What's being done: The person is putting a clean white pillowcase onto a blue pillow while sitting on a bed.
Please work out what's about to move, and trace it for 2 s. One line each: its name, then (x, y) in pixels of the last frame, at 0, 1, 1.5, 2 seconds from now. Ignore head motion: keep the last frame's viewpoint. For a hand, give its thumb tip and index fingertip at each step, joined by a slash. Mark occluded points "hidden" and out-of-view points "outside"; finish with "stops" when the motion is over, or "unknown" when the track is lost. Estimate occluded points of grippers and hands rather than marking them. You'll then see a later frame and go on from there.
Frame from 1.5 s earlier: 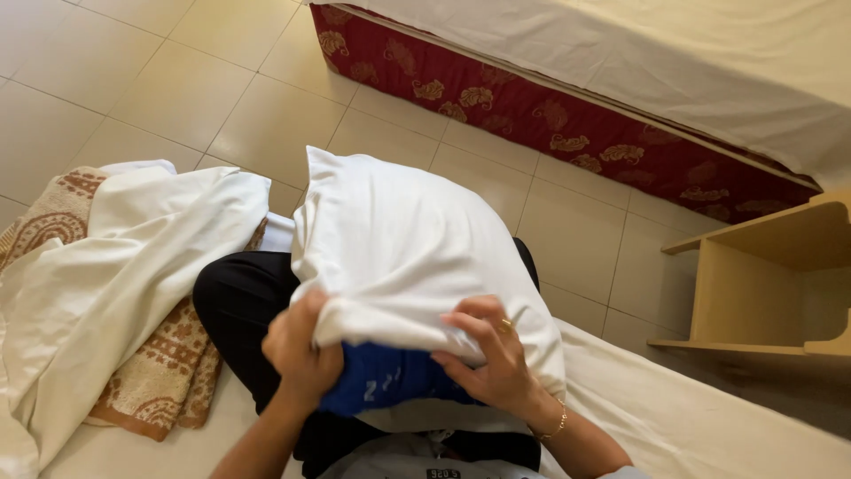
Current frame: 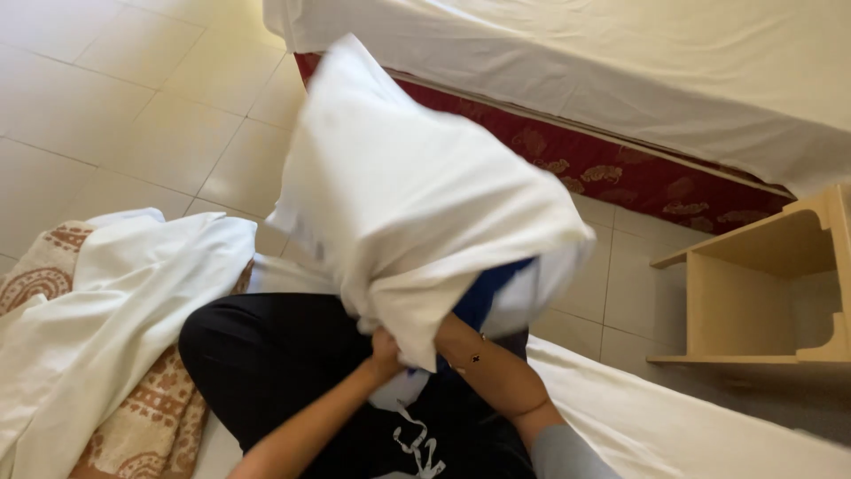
white pillowcase: (419, 193) (363, 222) (360, 221) (359, 216)
blue patterned pillow: (485, 290) (440, 258) (433, 265) (408, 265)
left hand: (442, 365)/(439, 348) (358, 277)/(362, 209) (371, 336)/(349, 325) (327, 326)/(297, 330)
right hand: (439, 302)/(411, 285) (369, 391)/(364, 381) (360, 401)/(355, 392) (378, 307)/(369, 253)

